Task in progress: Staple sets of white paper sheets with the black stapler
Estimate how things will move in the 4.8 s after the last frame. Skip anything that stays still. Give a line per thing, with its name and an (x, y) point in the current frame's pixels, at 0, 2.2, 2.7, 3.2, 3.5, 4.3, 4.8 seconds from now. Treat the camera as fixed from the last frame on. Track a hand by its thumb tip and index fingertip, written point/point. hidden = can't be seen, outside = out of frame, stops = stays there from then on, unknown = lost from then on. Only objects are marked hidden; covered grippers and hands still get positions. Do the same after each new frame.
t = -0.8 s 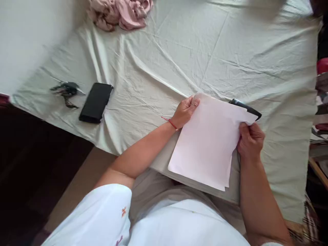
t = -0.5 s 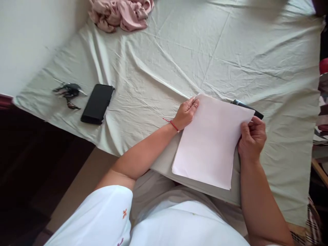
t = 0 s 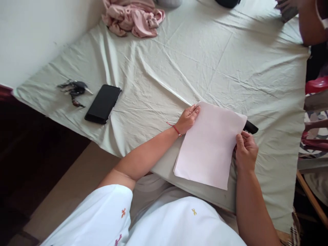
stack of white paper sheets: (209, 146) (203, 154) (203, 154) (203, 154) (205, 158) (202, 161) (204, 162)
left hand: (203, 105)/(204, 111) (190, 143)/(189, 136) (190, 143)/(189, 136) (187, 143)/(190, 135) (189, 145)/(193, 139) (192, 117)/(193, 118) (195, 117)/(192, 119)

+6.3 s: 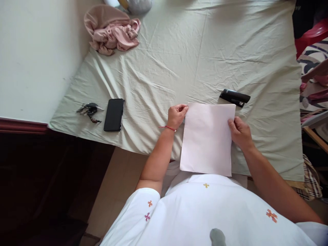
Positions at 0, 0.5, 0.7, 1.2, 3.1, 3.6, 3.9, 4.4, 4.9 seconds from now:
black stapler: (235, 98) (233, 98) (217, 95) (201, 92) (193, 96) (193, 96) (193, 95) (198, 91) (198, 91)
right hand: (226, 120)/(231, 128) (234, 101)/(239, 97) (217, 97)/(224, 98) (202, 90)/(204, 84) (192, 94)/(196, 87) (192, 94)/(196, 86) (192, 91)/(196, 85) (234, 110)/(236, 104) (227, 124)/(229, 126)

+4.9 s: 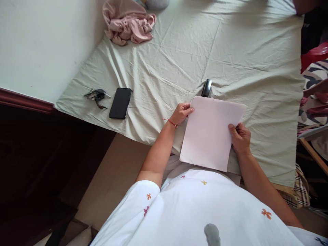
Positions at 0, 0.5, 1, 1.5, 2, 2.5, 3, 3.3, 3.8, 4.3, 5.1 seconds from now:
left hand: (198, 108)/(196, 111) (195, 104)/(196, 107) (198, 106)/(192, 109) (191, 105)/(189, 104) (193, 105)/(193, 106) (193, 106)/(192, 107) (191, 103)/(191, 106) (191, 103)/(190, 107) (196, 104)/(195, 106) (192, 101)/(197, 104) (194, 102)/(196, 105)
right hand: (229, 125)/(230, 128) (231, 125)/(233, 124) (234, 125)/(236, 124) (238, 124)/(240, 124) (236, 124)/(238, 124) (235, 123)/(237, 126) (238, 123)/(241, 126) (237, 124)/(241, 125) (237, 123)/(240, 124) stops

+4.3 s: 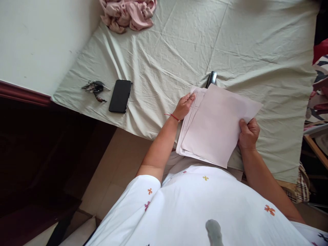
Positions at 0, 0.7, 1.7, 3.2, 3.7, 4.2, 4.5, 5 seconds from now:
stack of white paper sheets: (215, 126) (213, 125) (211, 126) (228, 86) (212, 102) (208, 131) (204, 131) (203, 136)
left hand: (196, 94)/(200, 98) (198, 95)/(200, 99) (199, 97)/(200, 102) (196, 97)/(197, 102) (189, 104)/(189, 111) (191, 119)/(194, 117) (186, 109)/(192, 98) (188, 113)/(194, 97)
right hand: (240, 119)/(242, 119) (242, 118)/(243, 120) (237, 119)/(237, 120) (245, 111)/(243, 115) (224, 119)/(225, 122) unknown

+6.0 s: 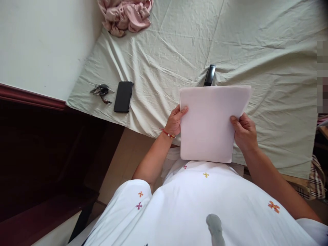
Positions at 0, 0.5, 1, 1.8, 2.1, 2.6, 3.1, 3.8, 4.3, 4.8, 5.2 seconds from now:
stack of white paper sheets: (210, 124) (215, 122) (213, 128) (214, 132) (213, 130) (216, 127) (219, 126) (218, 121) stops
left hand: (190, 107)/(192, 104) (202, 108)/(200, 106) (206, 112)/(205, 111) (198, 97)/(197, 108) unknown
right hand: (230, 116)/(228, 114) (230, 113)/(230, 115) (220, 94)/(219, 83) (205, 94)/(204, 100) (206, 94)/(204, 97) (212, 90)/(210, 93) (214, 88)/(212, 91) (215, 88)/(206, 79) (216, 89)/(205, 78) (216, 88)/(205, 80) (216, 88)/(204, 82)

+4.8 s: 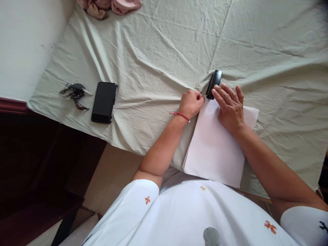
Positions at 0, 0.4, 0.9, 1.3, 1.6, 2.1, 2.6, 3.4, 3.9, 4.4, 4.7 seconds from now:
right hand: (221, 101)/(208, 90) (222, 102)/(207, 92) (221, 103)/(210, 89) (223, 103)/(215, 86) (225, 103)/(217, 90) (222, 103)/(217, 96) (220, 101)/(215, 96) (220, 98)/(220, 102) stops

